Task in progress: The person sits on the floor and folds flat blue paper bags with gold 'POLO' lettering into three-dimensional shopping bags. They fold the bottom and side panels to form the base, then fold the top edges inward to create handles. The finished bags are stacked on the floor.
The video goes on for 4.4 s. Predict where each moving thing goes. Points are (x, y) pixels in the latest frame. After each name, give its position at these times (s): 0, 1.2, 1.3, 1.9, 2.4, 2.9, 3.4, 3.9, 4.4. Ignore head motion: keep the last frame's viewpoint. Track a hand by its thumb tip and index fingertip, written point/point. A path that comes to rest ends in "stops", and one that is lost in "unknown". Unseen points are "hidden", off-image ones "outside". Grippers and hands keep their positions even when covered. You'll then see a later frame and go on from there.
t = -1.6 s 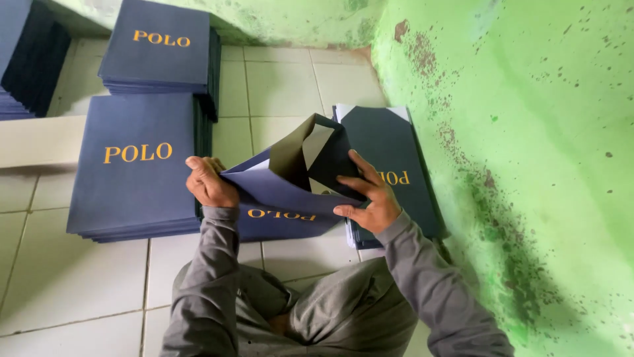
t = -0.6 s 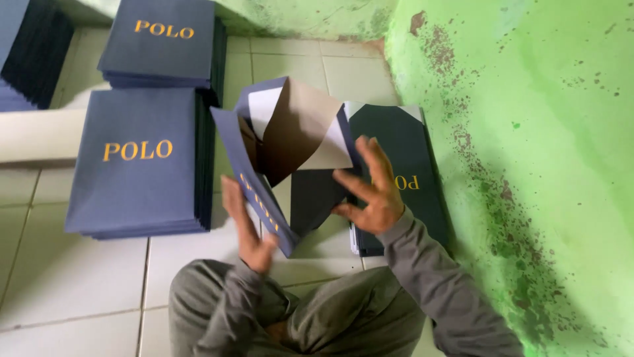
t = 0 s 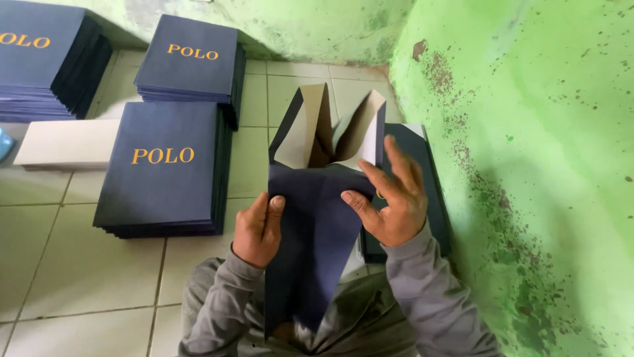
navy POLO paper bag: (315, 208) (318, 241) (319, 242) (325, 258) (341, 279) (350, 259) (343, 247) (333, 249) (324, 238)
left hand: (276, 201)/(278, 219) (267, 249)/(274, 240) (268, 250)/(274, 238) (288, 262)/(287, 236) (315, 267)/(313, 240) (317, 246)/(318, 232) (333, 254)/(301, 208) (332, 232)/(309, 228) (313, 220)/(287, 246)
right hand: (345, 189)/(362, 162) (329, 252)/(334, 223) (330, 253)/(335, 229) (320, 240)/(326, 236) (309, 237)/(335, 242) (377, 245)/(385, 245) (360, 215)/(366, 231) (344, 234)/(351, 246) (392, 216)/(371, 212)

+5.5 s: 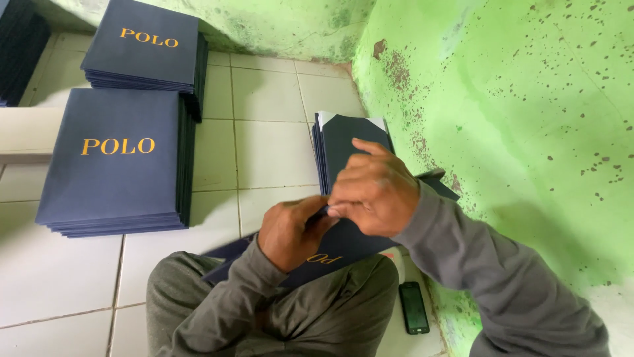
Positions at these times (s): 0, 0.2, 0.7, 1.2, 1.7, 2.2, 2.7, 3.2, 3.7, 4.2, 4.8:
navy POLO paper bag: (335, 243) (325, 225) (301, 168) (287, 146) (276, 133) (262, 171) (254, 171) (253, 177) (259, 182) (259, 192) (263, 201)
left hand: (332, 218)/(330, 209) (317, 179)/(315, 183) (237, 130)/(234, 134) (211, 104)/(210, 111) (209, 99)/(203, 87) (217, 204)/(230, 201) (248, 225)/(242, 208) (255, 237)/(239, 210) (244, 261)/(227, 213) (212, 256)/(225, 228) (224, 233)/(215, 233)
right hand: (325, 213)/(336, 208) (329, 167)/(326, 142) (372, 144)/(399, 101) (353, 113)/(359, 101) (344, 114)/(348, 114) (322, 198)/(314, 190) (245, 225)/(249, 205) (276, 219)/(288, 199) (299, 250)/(296, 213) (314, 237)/(298, 220) (303, 222)/(311, 219)

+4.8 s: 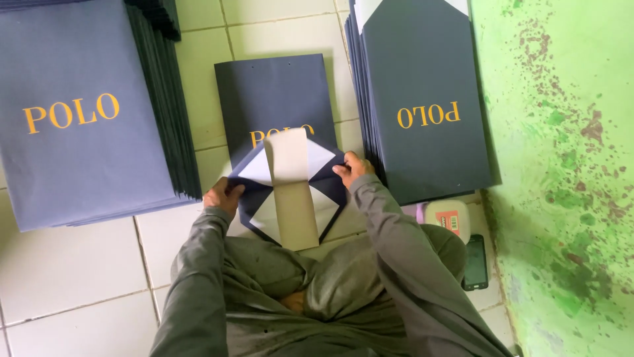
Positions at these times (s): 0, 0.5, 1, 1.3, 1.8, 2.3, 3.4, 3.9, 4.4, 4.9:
navy POLO paper bag: (282, 144) (277, 140) (277, 136) (278, 136) (277, 140) (277, 143) (277, 138) stops
left hand: (243, 188)/(233, 187) (257, 188)/(242, 182) (279, 182)/(241, 172) (263, 188)/(236, 160) (248, 196)/(234, 145) (250, 171)/(248, 153) (264, 188)/(260, 163) (269, 191)/(259, 161) (272, 192)/(257, 161) (270, 186)/(258, 161)
right hand: (336, 168)/(345, 162) (321, 171)/(332, 169) (285, 178)/(294, 180) (303, 177)/(309, 172) (327, 162)/(332, 139) (319, 156)/(314, 137) (274, 191)/(278, 164) (311, 183)/(323, 151) (305, 220)/(308, 191) (333, 198)/(344, 191)

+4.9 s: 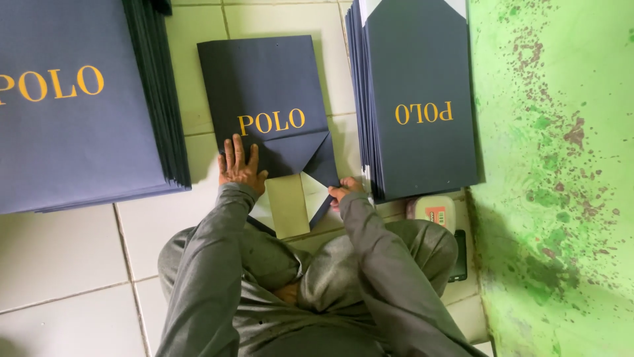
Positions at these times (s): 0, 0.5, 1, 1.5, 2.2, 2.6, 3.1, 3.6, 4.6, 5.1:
navy POLO paper bag: (269, 124) (270, 127) (268, 125) (268, 120) (267, 121) (257, 114) (258, 115) (264, 112) (260, 109) (266, 127)
left hand: (267, 175)/(255, 148) (256, 195)/(269, 185) (243, 213)/(256, 200) (255, 218)/(253, 204) (251, 201)/(263, 175) (253, 199)/(263, 170) (253, 186)/(265, 165) (259, 180)/(272, 166) (251, 186)/(263, 161) (273, 205)/(265, 178)
right hand: (328, 189)/(338, 183) (337, 199)/(330, 189) (331, 194)/(330, 192) (323, 189)/(327, 185) (302, 182)/(298, 175) (275, 198)/(281, 163) (297, 199)/(318, 169) (245, 230)/(237, 210) (304, 192)/(320, 161) (318, 183)/(334, 169)

